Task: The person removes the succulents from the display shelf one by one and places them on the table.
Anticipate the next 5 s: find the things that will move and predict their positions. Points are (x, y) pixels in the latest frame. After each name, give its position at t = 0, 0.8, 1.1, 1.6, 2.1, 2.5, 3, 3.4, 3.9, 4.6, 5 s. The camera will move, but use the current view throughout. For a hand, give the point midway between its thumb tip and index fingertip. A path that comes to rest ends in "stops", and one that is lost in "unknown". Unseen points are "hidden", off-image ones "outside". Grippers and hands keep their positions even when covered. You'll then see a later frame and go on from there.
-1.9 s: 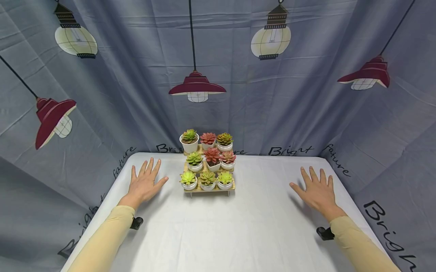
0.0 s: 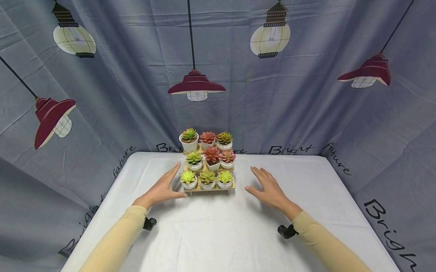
small light green succulent with pink tips in white pot: (225, 180) (225, 180) (225, 180) (225, 180) (225, 179) (225, 179) (225, 179) (225, 178) (225, 179) (231, 179) (247, 173)
right hand: (253, 178) (237, 181) (234, 181) (231, 181) (230, 181) (230, 181) (230, 181) (230, 181) (230, 181) (236, 181) (252, 176)

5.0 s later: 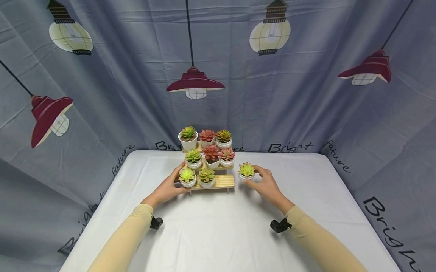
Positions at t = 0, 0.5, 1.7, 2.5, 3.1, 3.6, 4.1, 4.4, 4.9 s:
small light green succulent with pink tips in white pot: (247, 172) (256, 168) (260, 169) stops
right hand: (252, 174) (263, 169) (266, 170) (269, 171) (270, 170) (275, 164) (266, 164) (258, 165) (248, 169)

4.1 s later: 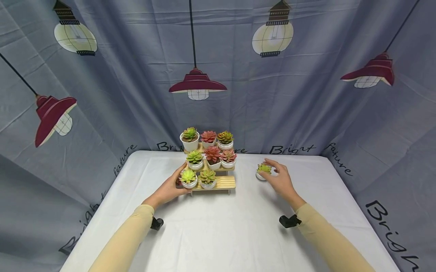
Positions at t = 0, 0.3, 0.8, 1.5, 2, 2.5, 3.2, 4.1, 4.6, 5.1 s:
right hand: (267, 165) (260, 167) (249, 171) (232, 179) (224, 181) (219, 181) (216, 181) (214, 181) stops

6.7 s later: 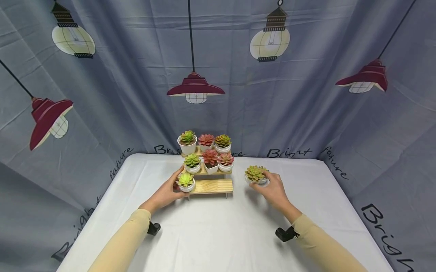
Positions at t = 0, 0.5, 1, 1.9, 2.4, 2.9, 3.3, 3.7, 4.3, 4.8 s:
olive green succulent in white pot: (255, 175) (271, 170) (284, 168) (284, 173) stops
right hand: (260, 177) (277, 170) (289, 169) (290, 175) (291, 176) (292, 178) (293, 179) (293, 179) (293, 177) (300, 169)

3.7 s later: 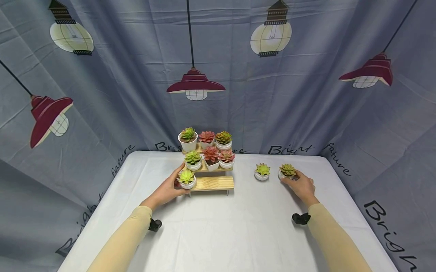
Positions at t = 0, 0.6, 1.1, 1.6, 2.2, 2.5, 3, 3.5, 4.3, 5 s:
right hand: (295, 176) (295, 174) (302, 166) (277, 164) (241, 174) (225, 181) (209, 185) (200, 183) (195, 182) (193, 181)

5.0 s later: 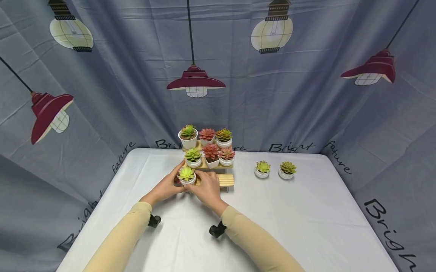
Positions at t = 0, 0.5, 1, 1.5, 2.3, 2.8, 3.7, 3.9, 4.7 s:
bright lime green succulent in white pot: (187, 176) (187, 176) (187, 176) (186, 178) (201, 183) (225, 179) (271, 170) (281, 168) (307, 166)
right hand: (193, 178) (192, 178) (192, 178) (193, 179) (208, 185) (232, 181) (279, 172) (289, 171) (316, 169)

